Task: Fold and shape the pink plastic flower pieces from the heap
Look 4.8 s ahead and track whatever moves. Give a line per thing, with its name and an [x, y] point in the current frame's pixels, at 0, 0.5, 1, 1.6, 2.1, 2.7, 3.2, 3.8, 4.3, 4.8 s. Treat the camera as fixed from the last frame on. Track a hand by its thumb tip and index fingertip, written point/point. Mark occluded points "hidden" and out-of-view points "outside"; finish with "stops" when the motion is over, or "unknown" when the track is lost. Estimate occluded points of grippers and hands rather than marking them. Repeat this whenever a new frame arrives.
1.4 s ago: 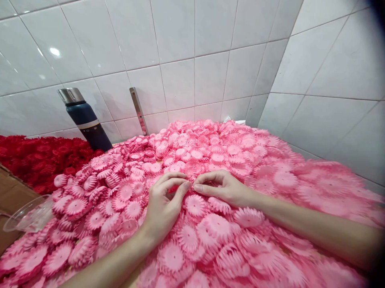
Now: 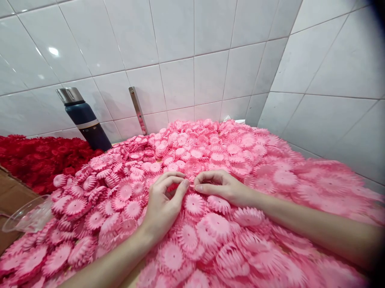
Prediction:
pink plastic flower piece: [191, 183] [191, 183] [189, 179] [193, 184] [190, 185] [192, 184] [192, 182] [192, 187] [201, 181] [189, 182]
left hand: [189, 182]/[192, 187] [188, 181]/[191, 185] [176, 174]/[180, 179] [188, 185]/[189, 188] [186, 185]/[188, 186] [189, 184]/[192, 187] [182, 179]/[184, 181] [185, 188]/[189, 189] [167, 171]/[163, 168] [187, 186]/[181, 173]
right hand: [195, 189]/[197, 193] [194, 190]/[193, 188] [202, 183]/[208, 187] [197, 186]/[203, 191] [194, 192]/[191, 192] [195, 190]/[195, 194] [203, 182]/[205, 188] [194, 190]/[204, 195] [200, 187]/[215, 189] [196, 191]/[192, 187]

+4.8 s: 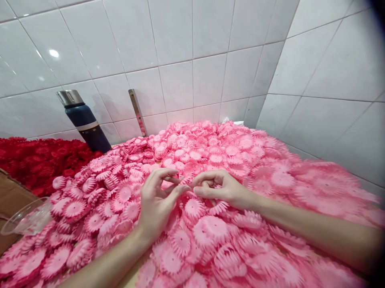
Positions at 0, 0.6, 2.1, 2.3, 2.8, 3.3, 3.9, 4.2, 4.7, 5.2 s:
pink plastic flower piece: [188, 184] [193, 184] [191, 182] [191, 183] [190, 184] [190, 184] [188, 174] [188, 179] [191, 185] [192, 185]
left hand: [186, 187]/[179, 175] [190, 189]/[194, 181] [187, 183]/[184, 179] [190, 186]/[185, 179] [186, 186]/[180, 176] [189, 191]/[185, 183] [186, 183]/[178, 171] [190, 189]/[188, 172] [192, 192]/[196, 177] [195, 194]/[199, 179]
right hand: [195, 193]/[191, 189] [194, 190]/[192, 190] [198, 190]/[202, 194] [199, 188]/[202, 193] [197, 189]/[198, 193] [191, 197]/[197, 193] [196, 188]/[201, 179] [194, 185]/[192, 186] [196, 187]/[196, 192] [196, 189]/[197, 193]

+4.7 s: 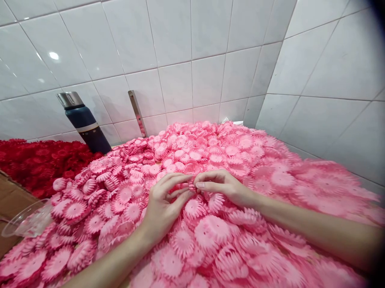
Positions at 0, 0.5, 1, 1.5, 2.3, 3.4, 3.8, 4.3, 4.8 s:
left hand: [193, 192]/[196, 177] [196, 194]/[199, 179] [194, 190]/[192, 184] [181, 181]/[181, 184] [183, 185]/[184, 189] [190, 186]/[191, 185] [189, 186]/[191, 186] [190, 187]/[192, 188] [190, 187]/[193, 190]
right hand: [197, 187]/[197, 192] [196, 189]/[198, 193] [197, 188]/[200, 193] [199, 185]/[200, 189] [193, 189]/[200, 194] [194, 190]/[192, 188] [194, 188]/[190, 188] [194, 188]/[190, 190] [193, 187]/[194, 192]

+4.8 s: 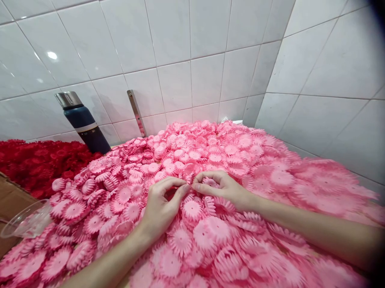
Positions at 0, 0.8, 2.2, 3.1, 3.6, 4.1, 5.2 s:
left hand: [189, 187]/[192, 189] [184, 183]/[184, 188] [187, 184]/[191, 186] [190, 187]/[194, 191] [188, 185]/[191, 190] [177, 178]/[179, 183] [182, 189]/[191, 188]
right hand: [192, 186]/[193, 191] [196, 179]/[197, 186] [192, 188]/[190, 186] [193, 189]/[192, 191] [194, 188]/[196, 193] [198, 183]/[201, 188] [192, 187]/[194, 192]

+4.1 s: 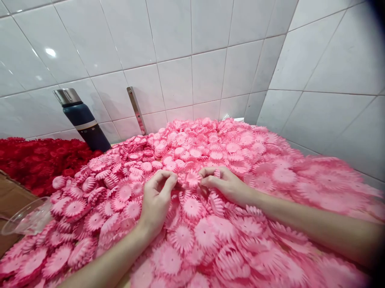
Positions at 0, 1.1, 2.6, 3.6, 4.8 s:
pink plastic flower piece: [189, 179] [190, 184] [191, 185] [189, 182] [200, 184]
left hand: [177, 176]/[179, 181] [182, 187]/[191, 186] [189, 185]/[192, 190] [172, 172]/[173, 178] [166, 170]/[166, 176]
right hand: [198, 181]/[201, 186] [192, 185]/[194, 190] [193, 190]/[196, 194] [200, 191]/[203, 194] [196, 184]/[212, 188]

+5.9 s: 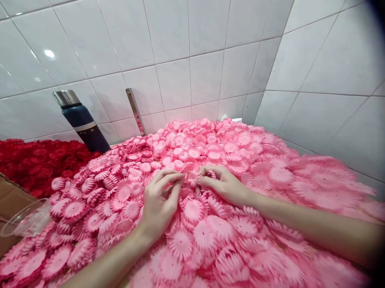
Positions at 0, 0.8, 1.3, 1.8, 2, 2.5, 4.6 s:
pink plastic flower piece: hidden hidden hidden [160, 174] [161, 171] [163, 170] [171, 174]
left hand: [182, 183]/[190, 179] [170, 173]/[170, 167] [169, 175]/[168, 163] [165, 175]/[164, 163] [162, 173]/[165, 164] [167, 173]/[167, 172] [168, 174]/[170, 180]
right hand: [195, 180]/[201, 186] [197, 171]/[203, 178] [177, 150]/[178, 136] [158, 171]/[167, 173] [160, 173]/[164, 174] [165, 173]/[168, 178] [185, 145]/[188, 149]

